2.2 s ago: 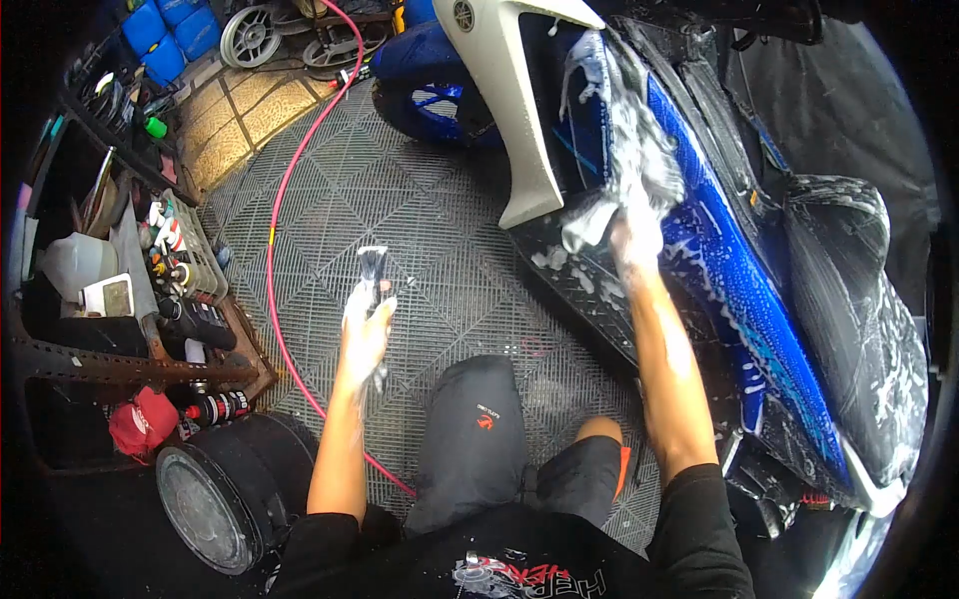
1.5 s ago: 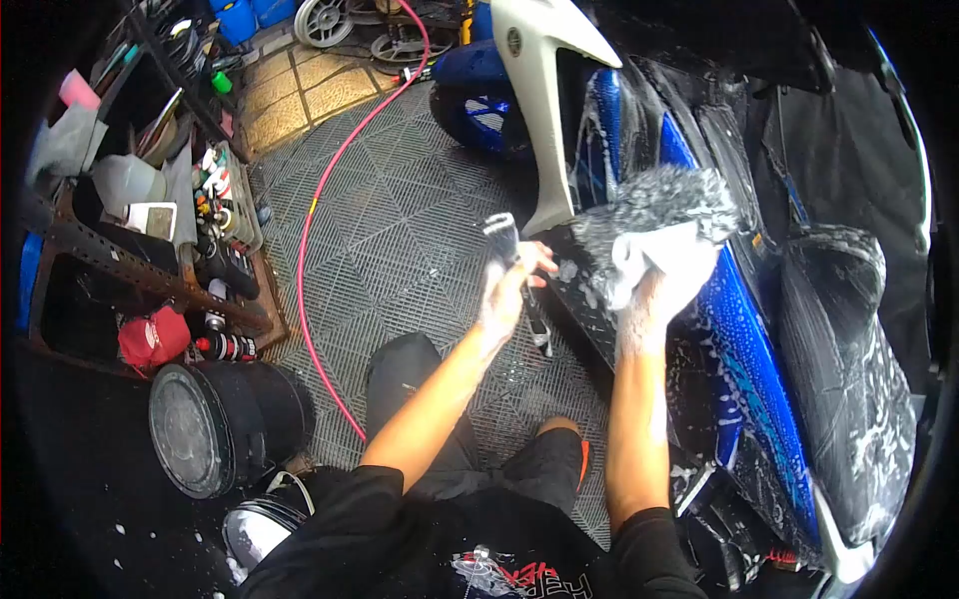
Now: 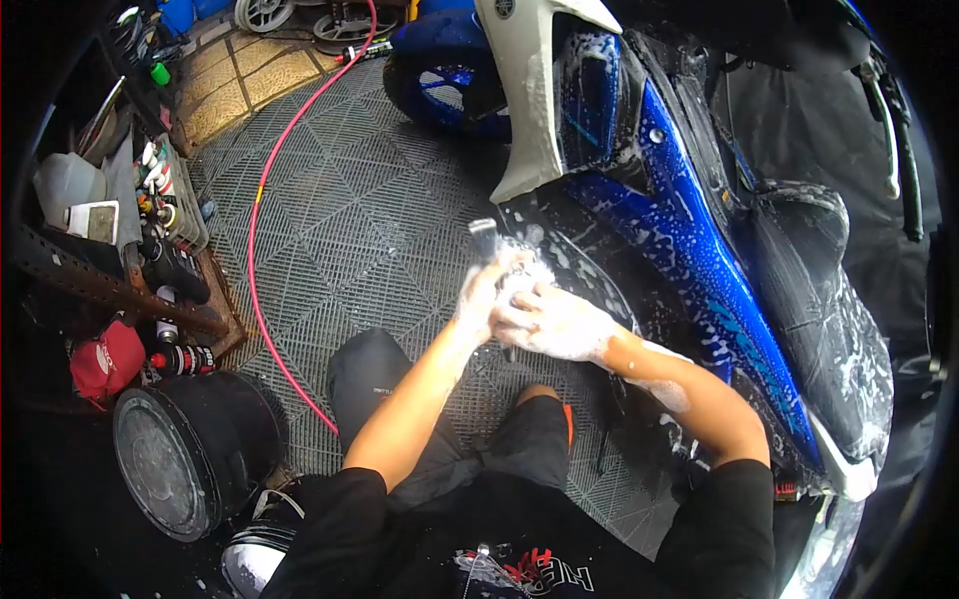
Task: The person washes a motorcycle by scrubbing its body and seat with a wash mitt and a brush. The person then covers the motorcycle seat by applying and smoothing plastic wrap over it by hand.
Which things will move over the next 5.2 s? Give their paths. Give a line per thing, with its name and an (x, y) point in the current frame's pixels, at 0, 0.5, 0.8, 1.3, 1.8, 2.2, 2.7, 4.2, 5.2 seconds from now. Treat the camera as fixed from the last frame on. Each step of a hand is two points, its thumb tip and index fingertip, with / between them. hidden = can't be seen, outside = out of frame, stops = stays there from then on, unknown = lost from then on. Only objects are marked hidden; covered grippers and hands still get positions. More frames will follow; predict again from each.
grey and white fluffy wash mitt: (521, 273) (488, 270) (496, 240) (505, 228) (474, 212) (537, 111) (519, 99) outside outside
black-handled detailing brush: (494, 270) (551, 224) (561, 75) (605, 120) (617, 229) (632, 114) (608, 69) hidden hidden
left hand: (505, 258)/(522, 258) (493, 239)/(514, 258) (515, 257)/(509, 226) (477, 222)/(481, 195) (394, 213)/(450, 185) (537, 110)/(571, 110) (523, 90)/(544, 96) outside outside/(742, 11)
right hand: (521, 346)/(498, 334) (556, 259)/(549, 246) (555, 91)/(554, 73) (578, 126)/(583, 111) (618, 225)/(628, 217) (631, 145)/(621, 118) (596, 82)/(603, 69) unknown

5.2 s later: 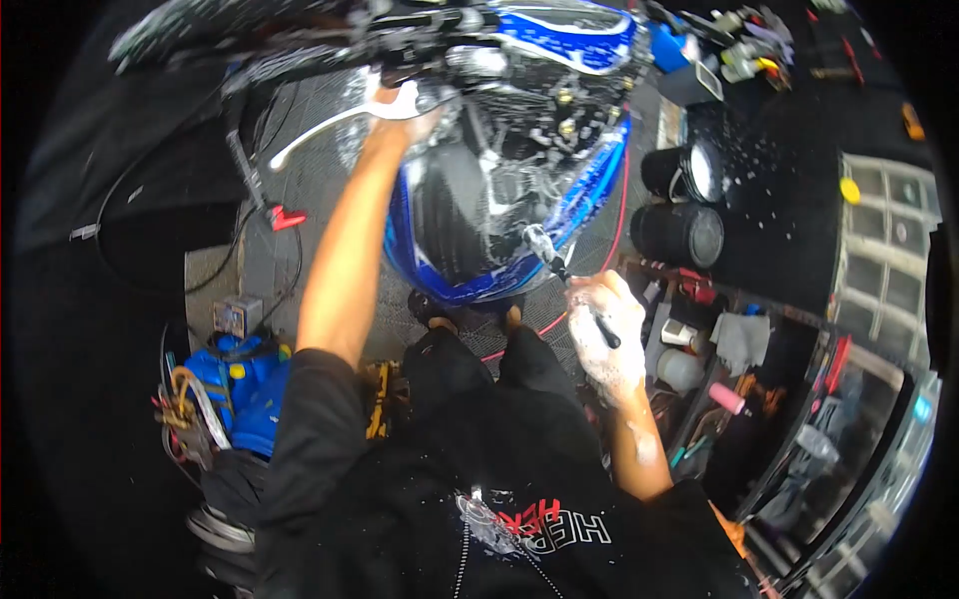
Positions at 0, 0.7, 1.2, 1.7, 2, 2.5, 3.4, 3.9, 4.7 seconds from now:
grey and white fluffy wash mitt: (393, 123) (570, 189) (602, 131) (519, 220) (397, 264) (340, 197) (367, 293) (357, 243) (370, 165)
black-handled detailing brush: (572, 285) (673, 311) (698, 306) (675, 260) (617, 248) (464, 202) (482, 203) (451, 177) (476, 202)
left hand: (453, 109)/(443, 97) (604, 210)/(625, 177) (648, 140)/(645, 127) (558, 276)/(550, 250) (429, 252)/(377, 262) (345, 171)/(331, 144) (376, 309)/(374, 293) (362, 237)/(351, 221) (374, 167)/(374, 155)
right hand: (577, 306)/(577, 299) (678, 325)/(675, 324) (703, 316)/(701, 315) (687, 270)/(682, 264) (646, 280)/(643, 267) (463, 218)/(453, 193) (469, 219)/(477, 182) (457, 205)/(446, 179) (469, 217)/(479, 190)

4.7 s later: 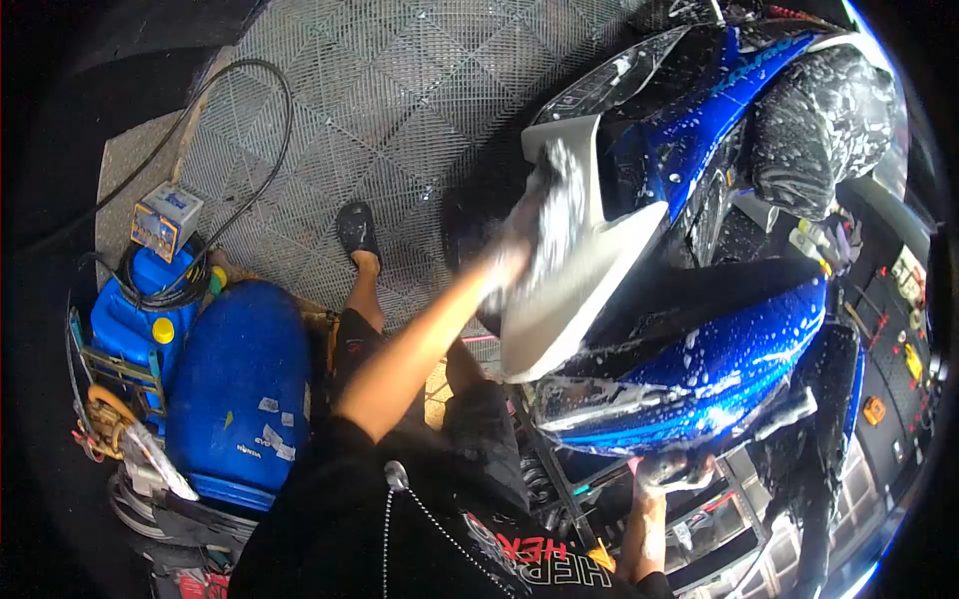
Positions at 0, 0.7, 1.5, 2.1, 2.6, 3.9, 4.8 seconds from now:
grey and white fluffy wash mitt: (551, 210) (544, 128) (619, 205) (630, 353) (822, 277) (772, 222) (825, 286)
black-handled detailing brush: (692, 467) (707, 468) (707, 438) (708, 432) (698, 414) (849, 272) (915, 374)
left hand: (565, 232)/(561, 191) (553, 150)/(558, 134) (612, 286)/(615, 268) (609, 417)/(650, 343) (834, 257)/(829, 263) (778, 246)/(776, 253) (834, 300)/(816, 312)
right hand: (673, 460)/(701, 460) (660, 452)/(693, 459) (673, 441)/(706, 420) (671, 443)/(699, 440) (666, 440)/(675, 435) (853, 273)/(846, 280) (916, 374)/(917, 373)

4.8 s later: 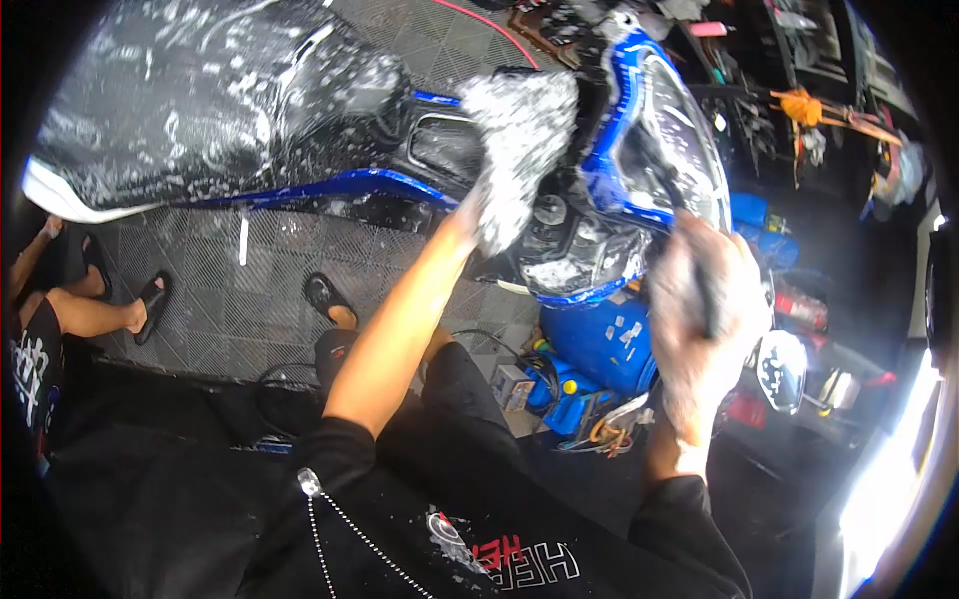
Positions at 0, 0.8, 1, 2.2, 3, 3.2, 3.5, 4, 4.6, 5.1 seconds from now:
grey and white fluffy wash mitt: (517, 142) (565, 61) (557, 115) (85, 236) (63, 215) (126, 219) (132, 204) (314, 167) (398, 198) (405, 191)
black-handled detailing brush: (686, 232) (778, 65) (772, 230) (560, 282) (599, 287) (603, 290) (599, 299) hidden hidden hidden
left hand: (538, 169)/(551, 163) (564, 60)/(587, 63) (575, 128)/(582, 119) (87, 228)/(95, 205) (53, 207)/(49, 215) (147, 210)/(120, 225) (166, 187)/(133, 191) (281, 200)/(278, 189) (390, 223)/(408, 210) (408, 211)/(430, 200)
right hand: (683, 245)/(685, 237) (774, 67)/(776, 71) (782, 224)/(787, 223) (589, 311)/(580, 283) (639, 302)/(626, 287) (644, 296)/(633, 283) (631, 323)/(625, 301) (590, 292)/(591, 302) stops

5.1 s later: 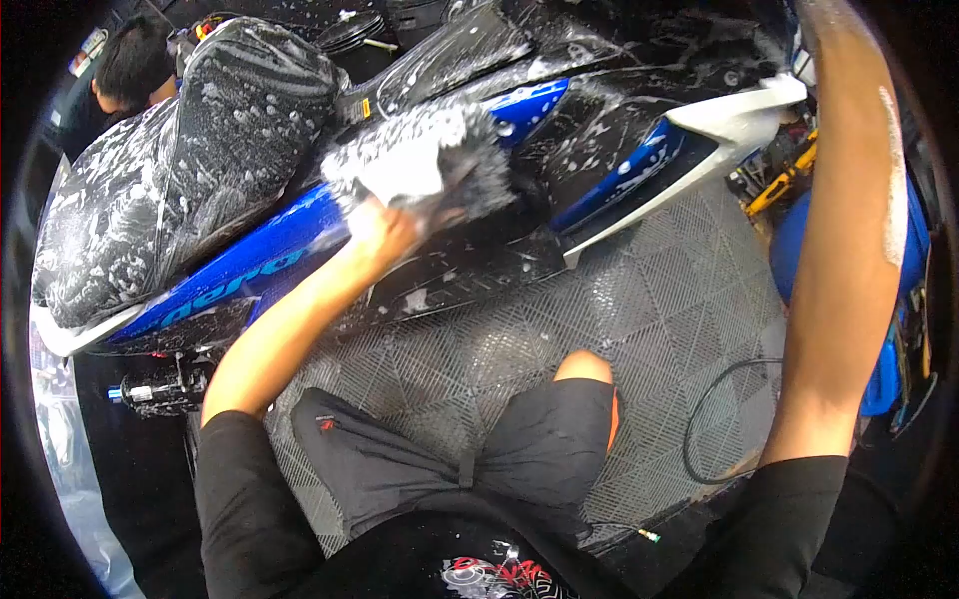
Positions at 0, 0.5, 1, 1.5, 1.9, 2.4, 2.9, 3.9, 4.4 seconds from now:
grey and white fluffy wash mitt: (417, 162) (543, 107) (630, 120) (564, 181) (737, 117) (701, 121) (553, 122) (440, 68) (423, 81)
black-handled detailing brush: hidden hidden (664, 284) (704, 236) (775, 260) (808, 216) (825, 180) (694, 84) (545, 13)
left hand: (455, 194)/(468, 151) (550, 130)/(552, 112) (673, 166)/(654, 92) (577, 223)/(563, 177) (739, 151)/(759, 120) (698, 127)/(696, 69) (552, 127)/(556, 116) (411, 71)/(397, 51) (436, 48)/(392, 46)

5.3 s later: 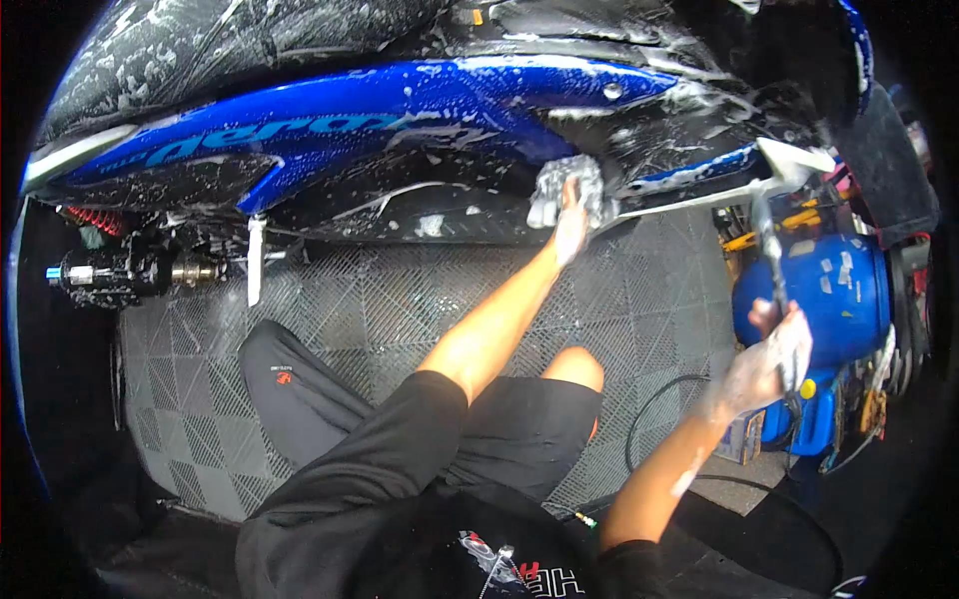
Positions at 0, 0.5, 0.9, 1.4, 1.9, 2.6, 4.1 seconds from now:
grey and white fluffy wash mitt: (566, 192) (419, 71) (499, 125) (174, 271) (185, 159) (244, 135) hidden
black-handled detailing brush: (779, 292) (582, 237) (556, 192) (405, 150) (499, 126) (565, 7) hidden
left hand: (586, 187)/(574, 168) (441, 102)/(398, 58) (491, 150)/(486, 110) (136, 326)/(116, 277) (219, 197)/(211, 156) (246, 187)/(238, 147) unknown
right hand: (793, 308)/(786, 298) (587, 256)/(595, 246) (541, 186)/(543, 177) (411, 156)/(414, 156) (489, 131)/(493, 137) outside unknown

